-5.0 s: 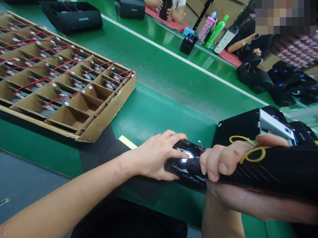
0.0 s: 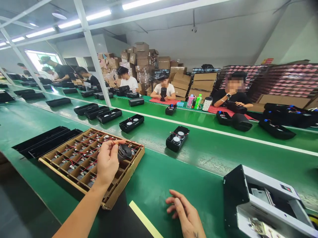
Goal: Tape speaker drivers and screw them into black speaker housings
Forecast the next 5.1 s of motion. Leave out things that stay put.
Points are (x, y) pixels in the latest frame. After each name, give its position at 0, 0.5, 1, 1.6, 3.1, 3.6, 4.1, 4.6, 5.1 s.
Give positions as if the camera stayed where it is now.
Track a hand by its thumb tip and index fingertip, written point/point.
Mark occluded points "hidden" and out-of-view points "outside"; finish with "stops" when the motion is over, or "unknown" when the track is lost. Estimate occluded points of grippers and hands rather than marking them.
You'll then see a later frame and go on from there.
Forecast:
round speaker driver with red wire: (125, 152) (171, 205) (173, 202) (173, 201) (173, 201) (174, 206) (172, 226) outside outside
black foam tape sheet with yellow edge: (137, 223) (137, 223) (137, 223) outside outside (141, 213) stops
thin black foam tape strip: hidden hidden hidden hidden outside outside (194, 226) (178, 232) (178, 233)
left hand: (119, 143)/(120, 143) (159, 188)/(161, 181) (129, 225)/(126, 207) (131, 215)/(135, 220) (151, 205)/(152, 185) (177, 207)/(176, 200) (177, 222)/(180, 220) outside outside
right hand: (176, 197)/(168, 193) (173, 197)/(172, 204) (174, 198)/(177, 194) (136, 217)/(133, 212) outside (203, 215)/(201, 222) (188, 223)/(185, 224) (181, 231)/(179, 237) (181, 231)/(179, 237)

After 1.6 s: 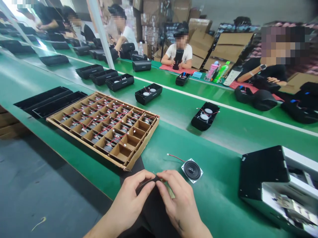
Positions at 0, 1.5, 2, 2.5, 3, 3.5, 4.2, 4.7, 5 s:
round speaker driver with red wire: (192, 171) (192, 171) (192, 174) (195, 192) (204, 214) (205, 214) (205, 212) (206, 214) (208, 218)
black foam tape sheet with yellow edge: (155, 202) (177, 206) (165, 179) stops
thin black foam tape strip: hidden outside (254, 222) (221, 196) (205, 198) (204, 198) (203, 197) (206, 199) (207, 201)
left hand: (155, 180)/(158, 183) (174, 173)/(173, 155) (195, 175)/(193, 170) (199, 189)/(200, 187) (203, 204)/(207, 219) (204, 203)/(204, 220) (204, 200)/(203, 218) (202, 198)/(209, 206) (205, 201)/(210, 210)
right hand: (160, 182)/(157, 178) outside (236, 189)/(227, 193) (216, 192)/(211, 192) (208, 198)/(206, 203) (207, 197)/(204, 202) (205, 197)/(203, 201) (212, 200)/(210, 207) (211, 201)/(212, 211)

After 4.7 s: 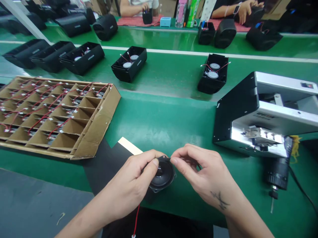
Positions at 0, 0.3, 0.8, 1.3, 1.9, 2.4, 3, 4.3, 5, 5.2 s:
round speaker driver with red wire: (161, 175) (163, 178) (161, 177) (161, 176) (161, 175) (158, 174) (154, 184) (156, 184) stops
thin black foam tape strip: (168, 159) (168, 161) (170, 161) (168, 161) (168, 161) (171, 161) (169, 167) stops
left hand: (162, 159)/(173, 164) (165, 161)/(174, 167) (162, 158)/(164, 171) (163, 158)/(166, 170) (163, 155)/(164, 168) (155, 158)/(166, 157) (153, 167)/(166, 167) (155, 166)/(163, 173) (159, 165)/(165, 177) (159, 164)/(165, 176)
right hand: (173, 158)/(172, 164) (172, 158)/(174, 168) (174, 159)/(176, 170) (173, 160)/(175, 172) (172, 159)/(174, 172) (175, 160)/(172, 163) (173, 164)/(178, 176) (174, 165)/(173, 172) (174, 166)/(177, 178) (174, 166)/(176, 177)

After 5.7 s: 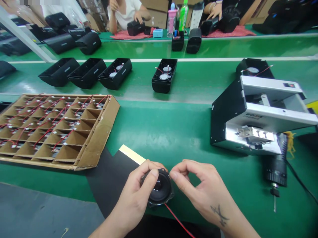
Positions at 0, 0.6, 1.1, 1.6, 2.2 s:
round speaker driver with red wire: (160, 187) (161, 197) (165, 204) (165, 203) (164, 200)
thin black foam tape strip: (168, 174) (170, 180) (171, 185) (171, 185) (175, 187)
left hand: (160, 168)/(165, 178) (161, 179)/(171, 178) (164, 181)/(171, 197) (166, 180)/(169, 193) (163, 181)/(170, 188)
right hand: (171, 171)/(172, 182) (173, 177)/(179, 188) (173, 180)/(182, 196) (173, 183)/(176, 195) (177, 184)/(179, 198)

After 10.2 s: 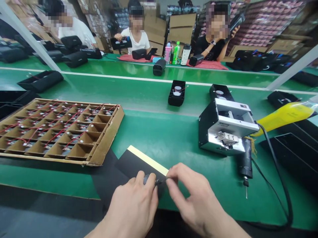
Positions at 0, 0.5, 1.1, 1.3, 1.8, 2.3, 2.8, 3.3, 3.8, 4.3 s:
round speaker driver with red wire: (152, 184) (156, 189) (162, 196) (162, 198) (168, 215) (167, 220) (168, 216) (169, 217) (168, 214) (170, 218)
thin black foam tape strip: (163, 180) (174, 195) (165, 190) (165, 191) (171, 196) (169, 198) (172, 197) (174, 200) stops
left hand: (150, 185)/(153, 182) (156, 188)/(162, 188) (158, 202)/(164, 204) (160, 206)/(172, 193) (165, 205)/(173, 191) (163, 203)/(171, 193) (167, 198)/(174, 209) (170, 196)/(171, 210) (165, 195)/(173, 194) (169, 197)/(176, 200)
right hand: (171, 179)/(168, 185) (188, 196)/(190, 210) (170, 200)/(167, 189) (172, 196)/(168, 199) (174, 195)/(177, 205) (173, 195)/(178, 206) (175, 196)/(174, 201) (178, 198)/(183, 210) (178, 199)/(174, 198) (182, 196)/(184, 210)

